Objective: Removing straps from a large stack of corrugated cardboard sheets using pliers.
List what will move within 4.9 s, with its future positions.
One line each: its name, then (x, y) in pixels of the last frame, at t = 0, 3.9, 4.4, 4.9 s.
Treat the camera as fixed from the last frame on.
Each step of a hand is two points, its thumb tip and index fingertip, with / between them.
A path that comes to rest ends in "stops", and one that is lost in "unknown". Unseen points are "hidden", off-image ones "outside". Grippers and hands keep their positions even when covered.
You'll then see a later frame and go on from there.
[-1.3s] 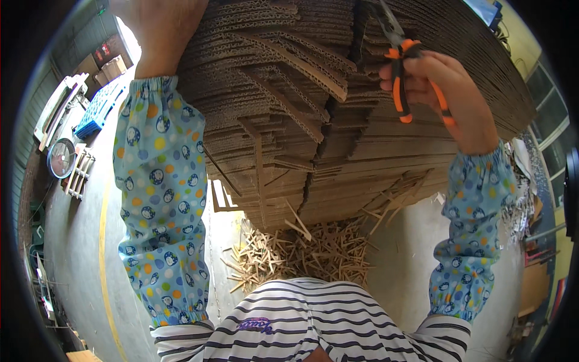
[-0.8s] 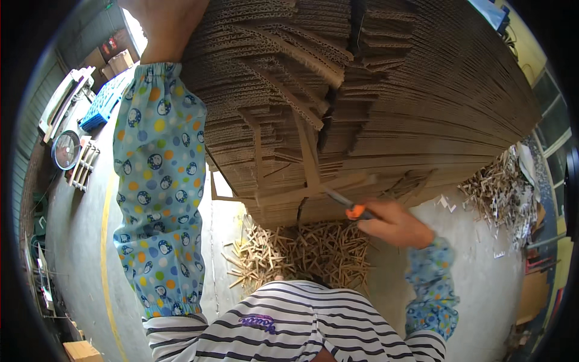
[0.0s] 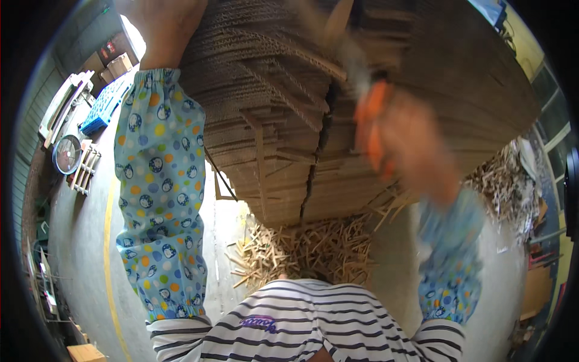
orange and black long-nose pliers: (371, 100) (461, 34) (437, 145) (410, 70)
right hand: (378, 142)/(379, 141) (468, 40)/(447, 44) (446, 163)/(420, 150) (436, 75)/(396, 78)

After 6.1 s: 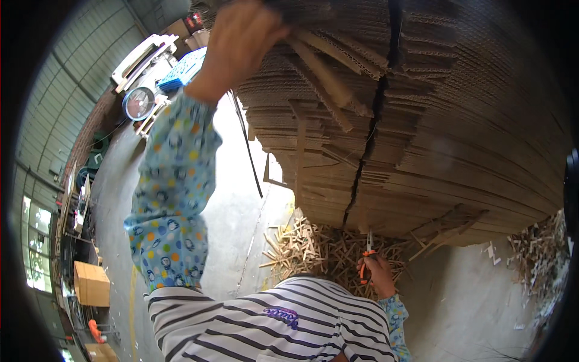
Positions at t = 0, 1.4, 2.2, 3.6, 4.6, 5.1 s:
orange and black long-nose pliers: (369, 254) (383, 275) (366, 236) (327, 233) (328, 192) (328, 171)
bunch of cardboard offcut strips: (321, 71) (330, 122) hidden hidden hidden hidden
left hand: (281, 32)/(275, 19) (345, 101)/(334, 86) (275, 118)/(268, 86) (278, 196)/(283, 190) (315, 261)/(318, 253) (334, 190)/(336, 169)
right hand: (367, 258)/(361, 258) (383, 276)/(378, 278) (364, 241)/(359, 242) (328, 240)/(321, 239) (315, 261)/(316, 263) (330, 185)/(332, 189)

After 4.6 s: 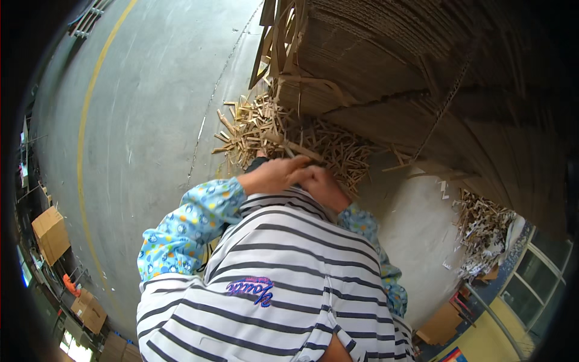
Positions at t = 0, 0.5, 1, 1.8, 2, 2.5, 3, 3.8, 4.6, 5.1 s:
orange and black long-nose pliers: (358, 99) (368, 71) (341, 96) (317, 138) (352, 71) (312, 124) (396, 95) (373, 101) (344, 118) (381, 84)
left hand: (306, 173)/(307, 160) (382, 107)/(383, 75) (358, 145)/(364, 116) (314, 152)/(315, 128) (359, 120)/(365, 78) (321, 127)/(319, 91) (356, 98)/(352, 76) (361, 80)/(367, 40) (212, 72)/(208, 72) (225, 33)/(227, 13)
right hand: (304, 171)/(303, 172) (370, 94)/(361, 95) (342, 134)/(338, 130) (313, 162)/(312, 159) (348, 104)/(346, 98) (313, 145)/(311, 141) (392, 106)/(385, 97) (366, 118)/(359, 107) (348, 132)/(344, 125) (373, 97)/(361, 96)

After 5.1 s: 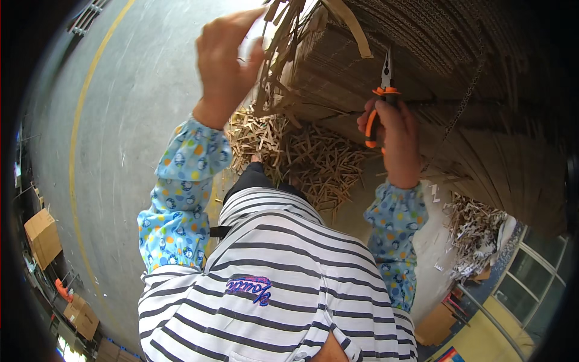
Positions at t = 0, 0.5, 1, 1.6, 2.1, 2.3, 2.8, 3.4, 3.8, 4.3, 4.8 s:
orange and black long-nose pliers: (386, 92) (397, 101) (394, 108) (367, 142) (386, 129) (388, 95) (407, 109) (407, 94) (329, 136) (421, 78) (315, 151)
left hand: (260, 35)/(267, 18) (274, 37)/(281, 32) (347, 60)/(366, 42) (322, 40)/(326, 5) (342, 31)/(346, 27) (350, 38)/(356, 34) (257, 90)/(272, 70) (250, 79)/(253, 64) (241, 79)/(243, 65) (241, 81)/(242, 67) (248, 81)/(249, 68)
right hand: (380, 103)/(368, 102) (392, 113)/(384, 102) (388, 111)/(378, 103) (363, 156)/(356, 141) (384, 139)/(376, 124) (381, 105)/(371, 99) (405, 119)/(397, 108) (403, 103)/(398, 90) (326, 144)/(324, 146) (419, 90)/(408, 75) (314, 162)/(312, 159)

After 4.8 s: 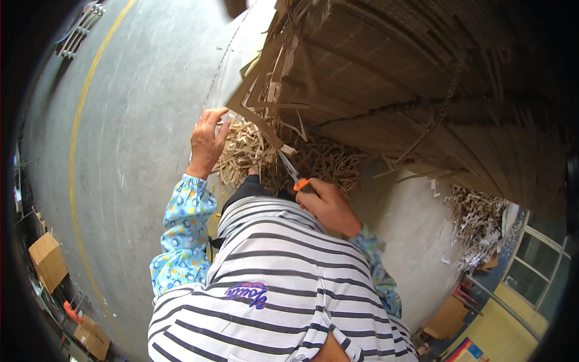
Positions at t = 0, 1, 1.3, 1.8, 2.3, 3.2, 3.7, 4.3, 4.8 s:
orange and black long-nose pliers: (301, 185) (312, 165) (395, 90) (307, 156) (348, 180) (332, 130) (328, 144) (432, 114) (437, 97)
left hand: (228, 120)/(227, 108) (228, 127)/(227, 114) (226, 130)/(225, 117) (185, 88)/(168, 69) outside (245, 118)/(234, 77) (197, 94)/(190, 78) (237, 94)/(236, 64) (213, 99)/(209, 77)
right hand: (302, 197)/(300, 192) (312, 181)/(309, 174) (391, 104)/(380, 92) (305, 167)/(302, 171) (348, 194)/(347, 186) (331, 146)/(324, 141) (334, 158)/(331, 152) (425, 142)/(400, 121) (441, 107)/(415, 101)

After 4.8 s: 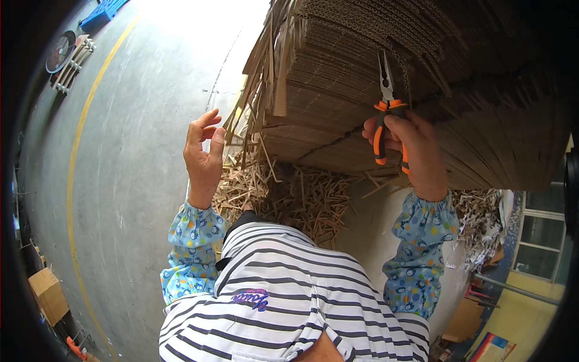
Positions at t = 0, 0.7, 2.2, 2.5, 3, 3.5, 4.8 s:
orange and black long-nose pliers: (390, 107) (344, 169) (368, 123) (334, 162) (388, 76) (305, 197) (430, 86)
left hand: (219, 129)/(216, 112) (208, 128)/(204, 111) (201, 129)/(199, 113) (193, 132)/(190, 117) (203, 133)/(193, 115) (246, 115)/(217, 84) outside
right hand: (393, 113)/(375, 114) (344, 181)/(337, 177) (363, 142)/(350, 142) (338, 177)/(325, 168) (374, 100)/(356, 103) (310, 205)/(302, 204) (430, 97)/(407, 93)

